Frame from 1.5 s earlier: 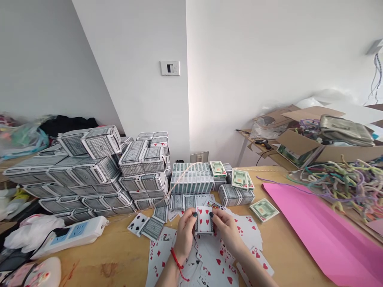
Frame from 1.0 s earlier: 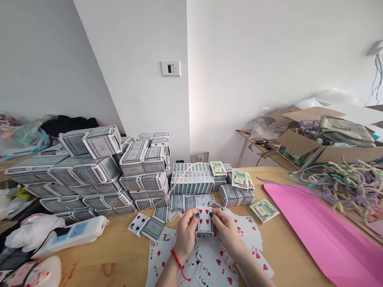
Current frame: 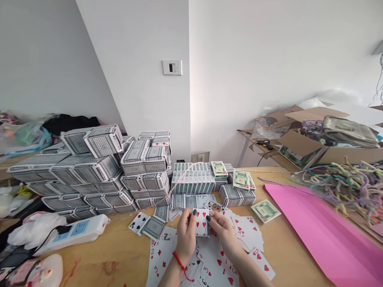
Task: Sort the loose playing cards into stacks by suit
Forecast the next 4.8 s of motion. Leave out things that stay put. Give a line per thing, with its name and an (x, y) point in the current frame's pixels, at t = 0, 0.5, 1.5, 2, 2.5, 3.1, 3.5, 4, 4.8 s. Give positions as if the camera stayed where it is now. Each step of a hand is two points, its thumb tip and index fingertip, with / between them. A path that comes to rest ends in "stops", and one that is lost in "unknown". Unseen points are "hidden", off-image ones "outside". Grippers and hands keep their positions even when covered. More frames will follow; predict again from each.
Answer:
folded red hearts playing cards with patterned backs: (202, 222) (204, 221) (208, 226) (206, 221) (210, 223) (205, 219) (207, 221) stops
left hand: (196, 213)/(194, 223) (197, 217)/(199, 224) (201, 223)/(205, 228) (208, 219)/(206, 220) (204, 216)/(207, 220) (198, 215)/(203, 208) (200, 215)/(203, 209) (199, 215)/(198, 212) (211, 232)/(203, 216)
right hand: (209, 216)/(207, 220) (212, 215)/(210, 216) (215, 213)/(211, 218) (211, 216)/(209, 222) (214, 212)/(212, 217) (210, 218)/(203, 215) (212, 214)/(203, 215) (211, 214)/(200, 219) (214, 209)/(208, 209)

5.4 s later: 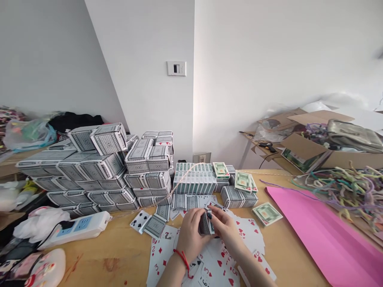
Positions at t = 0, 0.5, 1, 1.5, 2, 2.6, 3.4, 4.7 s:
left hand: (214, 233)/(208, 213) (210, 232)/(208, 213) (211, 233)/(208, 215) (213, 234)/(208, 215) (215, 235)/(210, 213) (216, 237)/(211, 210) (216, 238)/(211, 211) (207, 226)/(213, 225)
right hand: (212, 215)/(208, 208) (210, 217)/(209, 208) (208, 218)/(208, 210) (208, 220)/(207, 214) (210, 221)/(209, 215) (213, 217)/(210, 213) (211, 227)/(208, 214) (207, 235)/(208, 208)

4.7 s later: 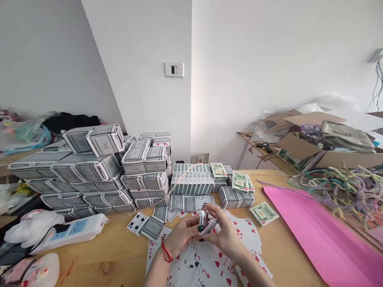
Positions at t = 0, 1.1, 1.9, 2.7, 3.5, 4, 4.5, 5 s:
left hand: (204, 227)/(210, 225) (209, 234)/(206, 213) (205, 233)/(206, 210) (203, 232)/(207, 212) (198, 226)/(202, 207) (198, 227)/(204, 208) (200, 229)/(205, 209) (198, 218)/(200, 223)
right hand: (205, 235)/(206, 208) (212, 226)/(212, 203) (214, 213)/(207, 205) (211, 215)/(207, 223) (211, 216)/(205, 219) (209, 222)/(206, 211) (208, 220)/(206, 225) (207, 218)/(208, 228)

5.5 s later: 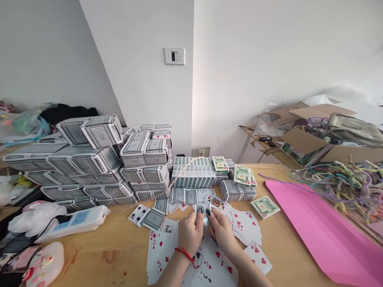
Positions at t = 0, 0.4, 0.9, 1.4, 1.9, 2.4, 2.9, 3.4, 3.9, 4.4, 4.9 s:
folded red hearts playing cards with patterned backs: (203, 215) (204, 220) (210, 213) (184, 194) stops
black-suit face card: (216, 202) (216, 202) (216, 202) (214, 204) (209, 201) (204, 203) (203, 203) (203, 202) (207, 205) (206, 208) (202, 207)
red hearts number card: (239, 223) (239, 223) (239, 223) (239, 223) (239, 223) (239, 225) (239, 226) (228, 212) (208, 195) (207, 220) (212, 205)
left hand: (200, 213)/(198, 228) (202, 212)/(200, 220) (205, 213)/(204, 223) (183, 198)/(180, 196) (183, 199)/(191, 207) (197, 209)/(196, 215) (199, 210)/(195, 213) (197, 207)/(194, 214) (200, 207)/(199, 217) (198, 207)/(199, 205) (198, 207)/(196, 209)
right hand: (208, 210)/(209, 221) (209, 213)/(209, 226) (218, 206)/(217, 218) (217, 210)/(216, 202) (217, 208)/(212, 206) (225, 211)/(221, 208) (248, 234)/(245, 221) (233, 208)/(236, 215) (220, 215)/(210, 204) (213, 211)/(212, 213) (210, 209)/(210, 214)

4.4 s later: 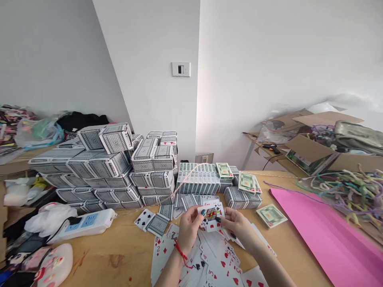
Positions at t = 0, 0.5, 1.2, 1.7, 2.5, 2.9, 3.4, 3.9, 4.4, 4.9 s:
black-suit face card: (211, 213) (207, 213) (209, 217) (210, 216) (210, 218) (212, 217) (212, 218) (213, 218) (211, 219) (210, 222)
red hearts number card: (212, 225) (217, 210) (218, 212) (219, 212) (220, 214) (204, 217) (222, 214) (221, 213) (220, 215) (220, 217)
left hand: (204, 213)/(204, 210) (203, 213)/(201, 215) (206, 215)/(207, 215) (204, 214)/(207, 214) (206, 215)/(209, 215) (202, 215)/(208, 214) (205, 216)/(212, 214) (209, 216)/(212, 215) (208, 217)/(210, 223) (204, 215)/(202, 226)
right hand: (218, 217)/(217, 219) (216, 214)/(215, 220) (215, 215)/(220, 227) (214, 217)/(216, 225) (214, 217)/(215, 224) (217, 215)/(217, 223) (217, 217)/(220, 225) (216, 218)/(221, 227) (215, 218)/(218, 225) (212, 221)/(217, 227)

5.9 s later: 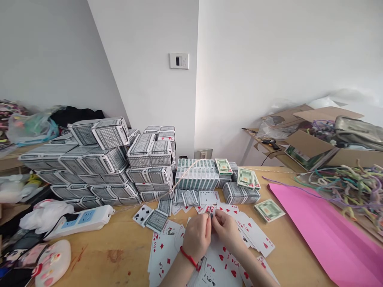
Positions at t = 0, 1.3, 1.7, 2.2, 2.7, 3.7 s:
black-suit face card: (211, 215) (207, 220) (204, 221) (202, 219) (209, 213) (209, 218)
red hearts number card: hidden hidden hidden hidden (218, 209) (216, 220)
left hand: (208, 220)/(211, 224) (207, 213)/(207, 215) (214, 216)/(209, 208) (209, 211)/(207, 213) (202, 206)/(206, 206) (203, 212)/(203, 213)
right hand: (211, 217)/(218, 226) (211, 219)/(218, 223) (211, 224)/(214, 227) (209, 224)/(214, 231) (214, 211)/(218, 218) (218, 210)/(216, 218)

